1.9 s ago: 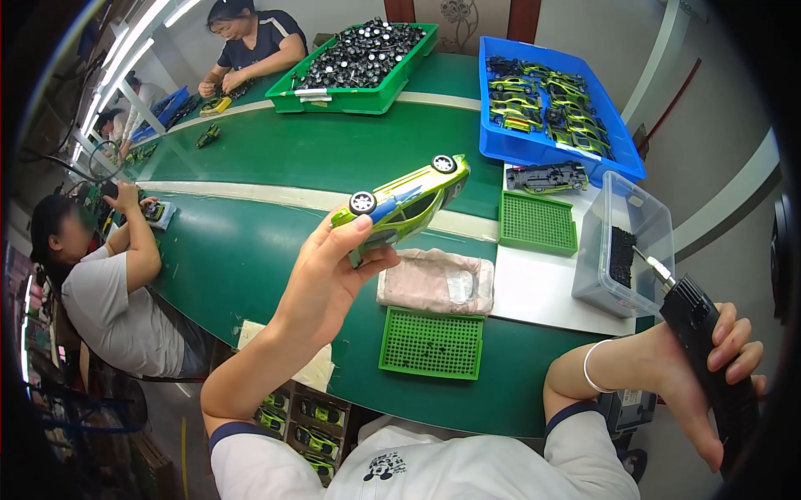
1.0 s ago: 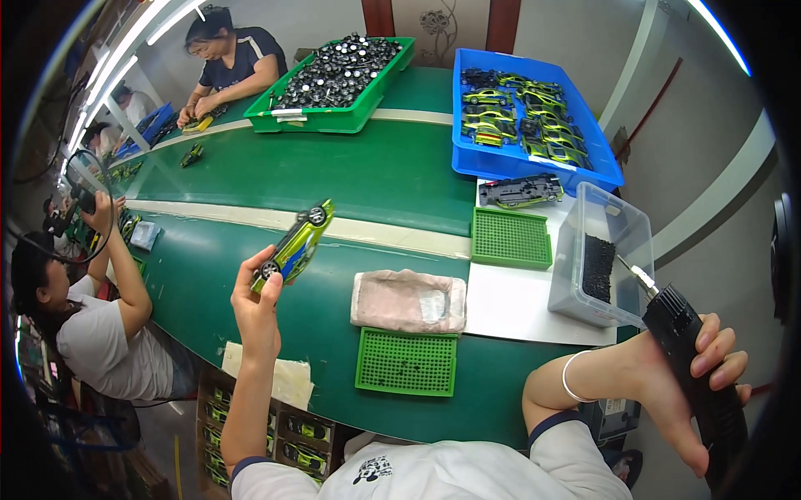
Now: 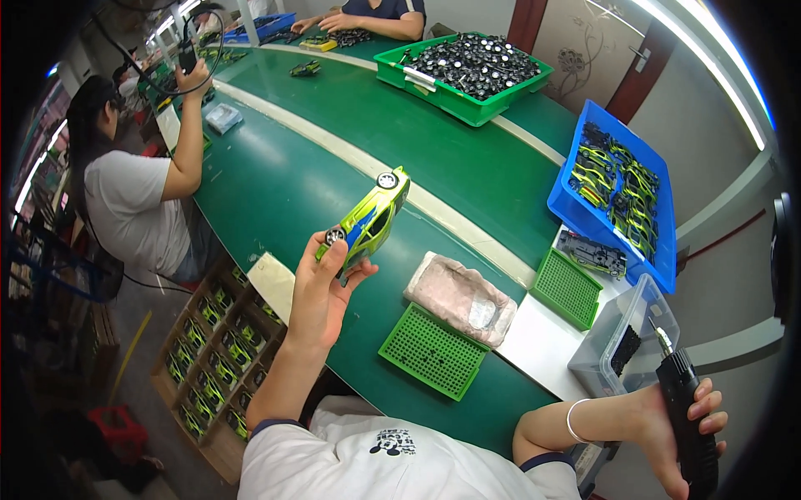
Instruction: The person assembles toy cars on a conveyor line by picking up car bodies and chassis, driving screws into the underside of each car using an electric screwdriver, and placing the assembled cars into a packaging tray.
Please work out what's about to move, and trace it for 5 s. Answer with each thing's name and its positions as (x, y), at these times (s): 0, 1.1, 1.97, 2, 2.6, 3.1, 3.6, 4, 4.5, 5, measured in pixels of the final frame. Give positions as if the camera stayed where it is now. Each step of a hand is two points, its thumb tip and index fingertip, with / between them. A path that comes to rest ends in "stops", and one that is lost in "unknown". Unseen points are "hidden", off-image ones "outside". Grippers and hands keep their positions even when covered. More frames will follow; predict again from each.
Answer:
lime green toy car: (368, 219) (370, 222) (343, 223) (343, 222) (325, 211) (332, 212) (416, 281) (452, 291) (466, 301) (470, 297)
black electric screwdriver: (687, 412) (684, 415) (636, 429) (634, 429) (620, 428) (617, 423) (656, 404) (667, 409) (667, 436) (668, 419)
left hand: (338, 240)/(344, 235) (334, 218)/(369, 219) (320, 228)/(347, 225) (319, 229)/(346, 225) (312, 224)/(318, 225) (321, 250)/(316, 233) (404, 302)/(402, 272) (469, 327)/(448, 300) (450, 353)/(451, 315) (452, 311)/(461, 287)

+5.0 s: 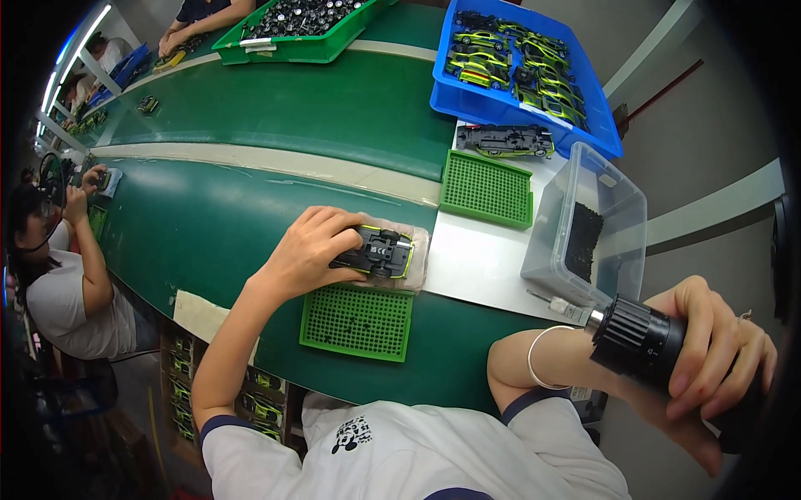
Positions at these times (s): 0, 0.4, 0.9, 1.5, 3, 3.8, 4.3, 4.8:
lime green toy car: (369, 250) (351, 253) (334, 255) (325, 253) (304, 251) (321, 251) (339, 252) (345, 251)
black electric screwdriver: (663, 354) (616, 347) (460, 321) (419, 325) (266, 143) (428, 237) (503, 294) (552, 312)
left hand: (358, 272)/(351, 245) (355, 275)/(354, 244) (353, 274)/(360, 222) (321, 282)/(347, 202) (327, 278)/(343, 226) (337, 276)/(348, 212) (343, 275)/(356, 225) (416, 240)/(429, 196)
right hand: (701, 477)/(754, 386) outside/(740, 376) (470, 426)/(447, 272) (415, 410)/(398, 281) (234, 227)/(274, 161) (519, 402)/(408, 148) (543, 432)/(503, 237) (598, 448)/(588, 245)

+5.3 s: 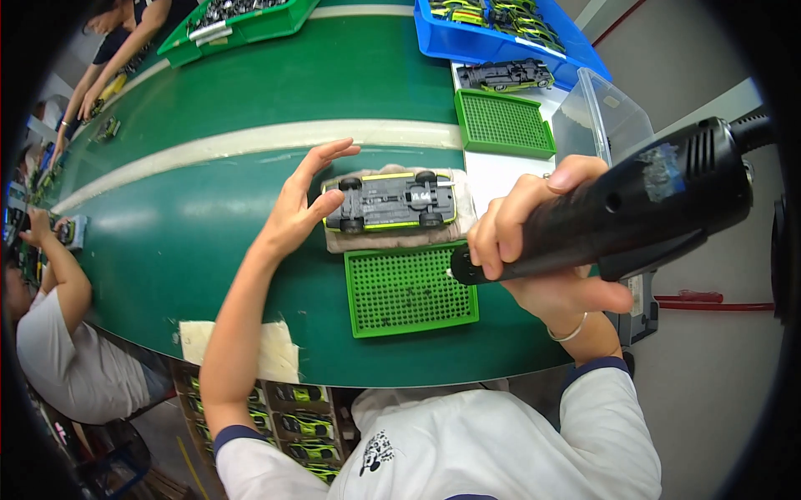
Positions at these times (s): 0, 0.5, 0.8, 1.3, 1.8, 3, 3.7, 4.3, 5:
lime green toy car: (390, 203) (378, 207) (379, 205) (405, 197) (408, 195) (395, 194) (398, 185) (396, 190) (412, 189)
black electric screwdriver: (613, 210) (553, 214) (557, 217) (618, 142) (565, 97) (617, 248) (572, 106) (579, 108) (660, 98)
left hand: (346, 190)/(350, 139) (359, 217)/(361, 160) (428, 335)/(415, 315) (399, 238)/(409, 206) (394, 240)/(411, 204) (386, 233)/(411, 200) (390, 237)/(424, 207) (400, 234)/(418, 208) (424, 238)/(422, 180)
right hand: (638, 343)/(556, 177) (563, 315)/(471, 195) (534, 356)/(472, 213) (656, 251)/(548, 86) (570, 162)/(486, 95) (619, 372)/(584, 204) (596, 185)/(491, 91) (580, 209)/(487, 101) (764, 234)/(697, 45)

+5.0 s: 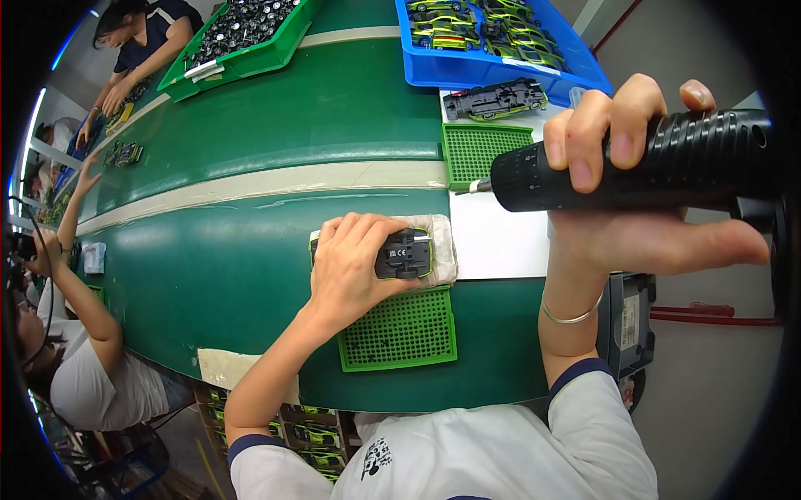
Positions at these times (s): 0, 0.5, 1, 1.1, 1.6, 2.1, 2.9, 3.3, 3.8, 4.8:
lime green toy car: (378, 252) (379, 253) (386, 258) (379, 257) (379, 265) (375, 259) (370, 260) (375, 256) (159, 284) (193, 257)
black electric screwdriver: (638, 162) (614, 156) (601, 148) (600, 146) (608, 147) (634, 158) (636, 158) (645, 163) (642, 154) (636, 149)
left hand: (408, 279)/(403, 227) (405, 278)/(401, 224) (393, 285)/(388, 215) (368, 272)/(355, 205) (382, 282)/(379, 211) (412, 206)/(417, 155) (334, 300)/(316, 225) (352, 299)/(322, 219) (165, 301)/(158, 267) (195, 295)/(156, 240)
right hand: (749, 332)/(698, 85) (767, 257)/(682, 54) (765, 215)/(666, 33) (768, 205)/(664, 25) (768, 200)/(680, 37) (767, 217)/(711, 78) (768, 214)/(714, 75) (763, 232)/(732, 109) (762, 226)/(730, 97) (752, 222)/(692, 114)

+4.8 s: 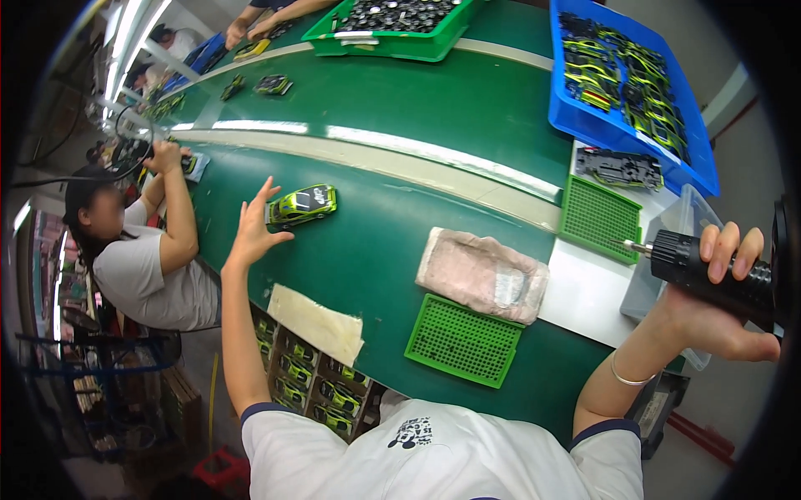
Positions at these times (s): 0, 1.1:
lime green toy car: (302, 205) (550, 164)
black electric screwdriver: (711, 271) (746, 333)
left hand: (290, 238)/(271, 177) (537, 181)/(538, 63)

